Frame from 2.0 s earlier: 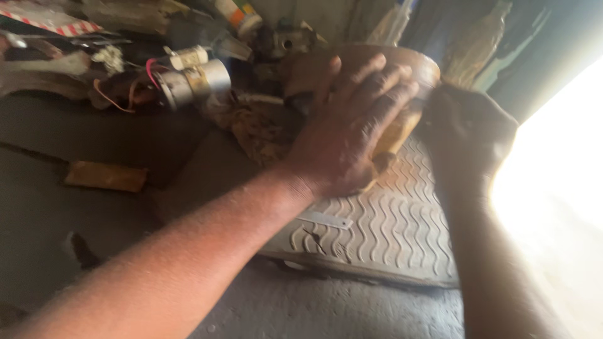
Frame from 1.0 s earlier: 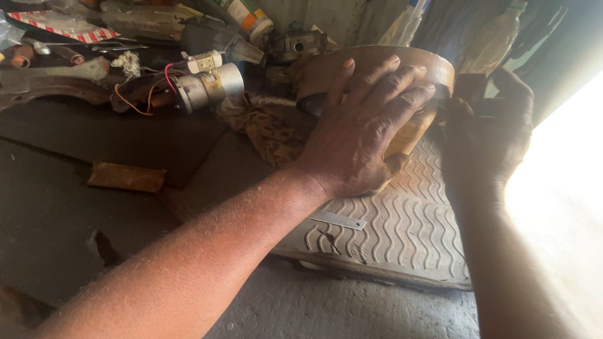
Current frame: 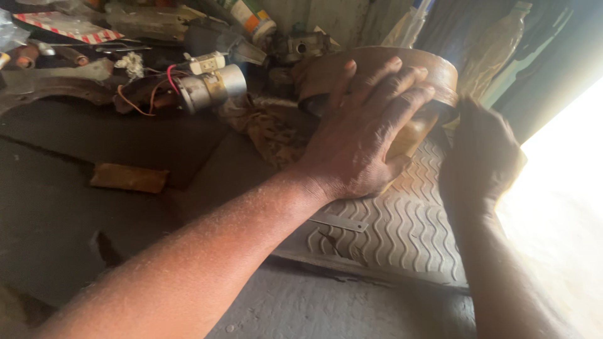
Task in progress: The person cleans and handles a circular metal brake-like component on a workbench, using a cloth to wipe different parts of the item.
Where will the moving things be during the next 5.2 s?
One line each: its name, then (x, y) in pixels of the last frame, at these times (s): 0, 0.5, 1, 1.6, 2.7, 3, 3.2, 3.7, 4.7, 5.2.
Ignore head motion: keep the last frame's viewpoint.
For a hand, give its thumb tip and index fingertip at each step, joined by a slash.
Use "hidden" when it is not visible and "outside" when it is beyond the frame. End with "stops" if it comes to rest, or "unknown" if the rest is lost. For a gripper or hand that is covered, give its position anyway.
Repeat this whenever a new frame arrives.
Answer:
rusty round metal brake drum: (377, 76) (377, 78) (378, 82) (376, 86) (392, 84) (386, 84) (385, 87) (385, 80) (383, 93) (385, 95)
small scrap of abrasive cloth: (459, 105) (445, 86) (446, 88) (455, 109) (465, 118) (457, 105) (452, 98) (450, 96) hidden hidden
left hand: (403, 155)/(429, 88) (401, 156)/(425, 77) (401, 161)/(429, 84) (457, 163)/(500, 80) (408, 126)/(405, 65) (408, 127)/(400, 71) (409, 126)/(397, 71) (406, 121)/(393, 68) (320, 67)/(322, 100) (316, 75)/(330, 106)
right hand: (464, 113)/(458, 96) (455, 110)/(453, 92) (445, 113)/(446, 93) (450, 129)/(458, 109) (462, 128)/(464, 111) (459, 125)/(459, 107) (454, 121)/(451, 102) (460, 124)/(457, 103) (444, 146)/(448, 131) (430, 137)/(430, 129)

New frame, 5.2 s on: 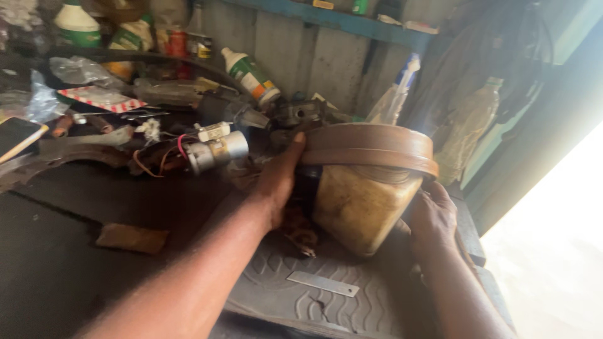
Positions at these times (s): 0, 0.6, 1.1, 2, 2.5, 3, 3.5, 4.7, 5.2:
rusty round metal brake drum: (366, 150) (360, 148) (361, 150) (354, 151) stops
small scrap of abrasive cloth: hidden hidden hidden (418, 162) (416, 166) (424, 167) (414, 167) (390, 162) (400, 163)
left hand: (297, 137)/(315, 161) (291, 130)/(321, 143) (293, 136)/(313, 139) stops
right hand: (413, 188)/(413, 180) (442, 186)/(437, 171) (437, 180)/(438, 168) (428, 181)/(424, 164) (423, 178)/(424, 162) (426, 180)/(426, 163) (417, 179)/(420, 164) (396, 177)/(396, 158) (400, 173)/(402, 159)

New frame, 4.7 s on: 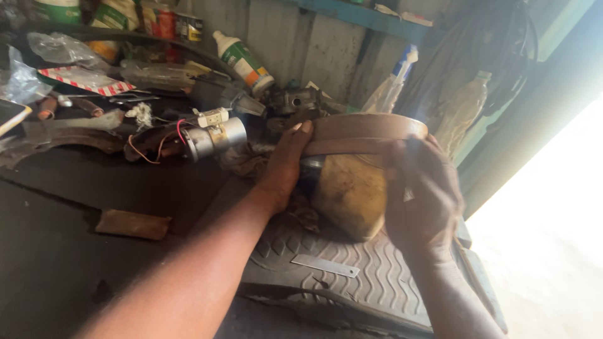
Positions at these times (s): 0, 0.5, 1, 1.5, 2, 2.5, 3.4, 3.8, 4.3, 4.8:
small scrap of abrasive cloth: (398, 151) (406, 152) (399, 148) (425, 154) (432, 161) (425, 147) (432, 151) stops
left hand: (305, 126)/(315, 127) (304, 128)/(318, 130) (304, 126)/(319, 127) (302, 127)/(320, 130) (303, 127)/(321, 129) (302, 127)/(319, 130) (304, 122)/(329, 128) stops
right hand: (403, 166)/(404, 148) (407, 162)/(408, 149) (405, 157)/(408, 147) (427, 167)/(435, 152) (432, 171)/(434, 158) (435, 166)/(433, 151) (436, 169)/(437, 150) (441, 167)/(438, 152) stops

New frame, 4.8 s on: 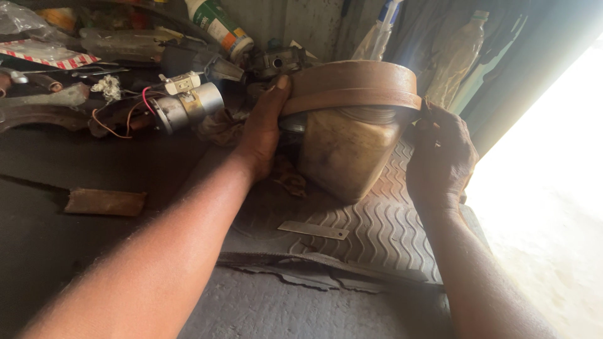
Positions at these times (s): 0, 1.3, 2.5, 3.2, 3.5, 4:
small scrap of abrasive cloth: (423, 105) (422, 108) (403, 89) (412, 94) (417, 98) (418, 95)
left hand: (281, 79)/(306, 84) (384, 163)/(383, 80) (376, 160)/(381, 93) stops
right hand: (429, 122)/(427, 107) (431, 120)/(430, 104) (411, 109)/(407, 94) (423, 109)/(419, 98) (428, 108)/(420, 98) (430, 111)/(421, 103)

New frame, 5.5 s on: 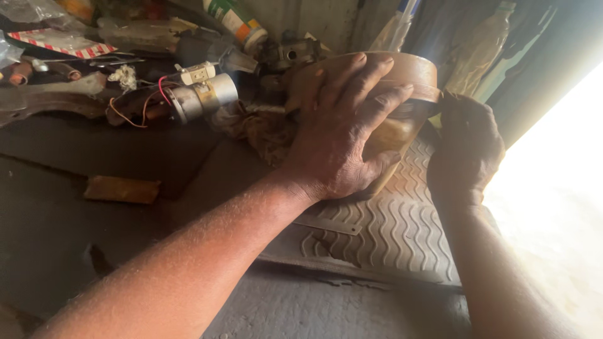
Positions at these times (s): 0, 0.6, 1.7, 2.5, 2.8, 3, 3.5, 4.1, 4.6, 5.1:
small scrap of abrasive cloth: (442, 98) (440, 102) (435, 94) (431, 86) (433, 94) (430, 85) (435, 90) hidden hidden hidden
left hand: (392, 159)/(404, 91) (391, 157)/(405, 89) (393, 158)/(407, 92) (399, 157)/(408, 91) (395, 157)/(407, 93) (400, 158)/(408, 89) (393, 155)/(399, 72) (389, 150)/(396, 66) (393, 154)/(402, 74) (393, 153)/(401, 78)
right hand: (448, 110)/(447, 105) (450, 114)/(448, 107) (443, 110)/(439, 100) (445, 108)/(438, 94) (442, 107)/(438, 94) (437, 107)/(431, 95) (440, 103)/(431, 89) (407, 105)/(404, 92) (417, 109)/(413, 92) (421, 108)/(418, 95)

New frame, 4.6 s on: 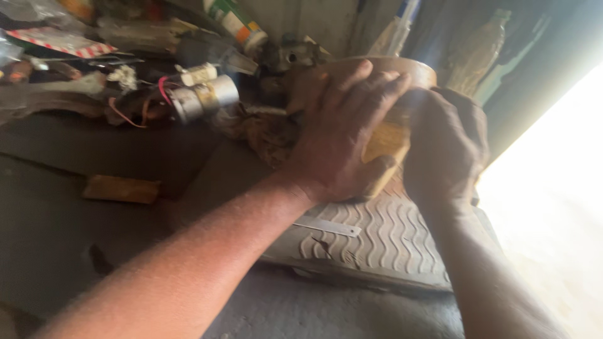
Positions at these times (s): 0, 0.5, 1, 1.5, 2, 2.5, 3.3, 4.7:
small scrap of abrasive cloth: hidden hidden (423, 97) (435, 101) (443, 95) (439, 94) (442, 94) (445, 102)
left hand: (396, 155)/(407, 76) (396, 154)/(406, 80) (399, 156)/(410, 86) (397, 158)/(411, 91) (398, 155)/(411, 90) (395, 155)/(411, 89) (396, 157)/(411, 91) (396, 159)/(411, 95)
right hand: (420, 111)/(417, 94) (424, 110)/(421, 97) (432, 116)/(428, 100) (444, 114)/(438, 101) (445, 109)/(435, 97) (444, 106)/(438, 95) (453, 108)/(443, 96) (447, 113)/(443, 101)

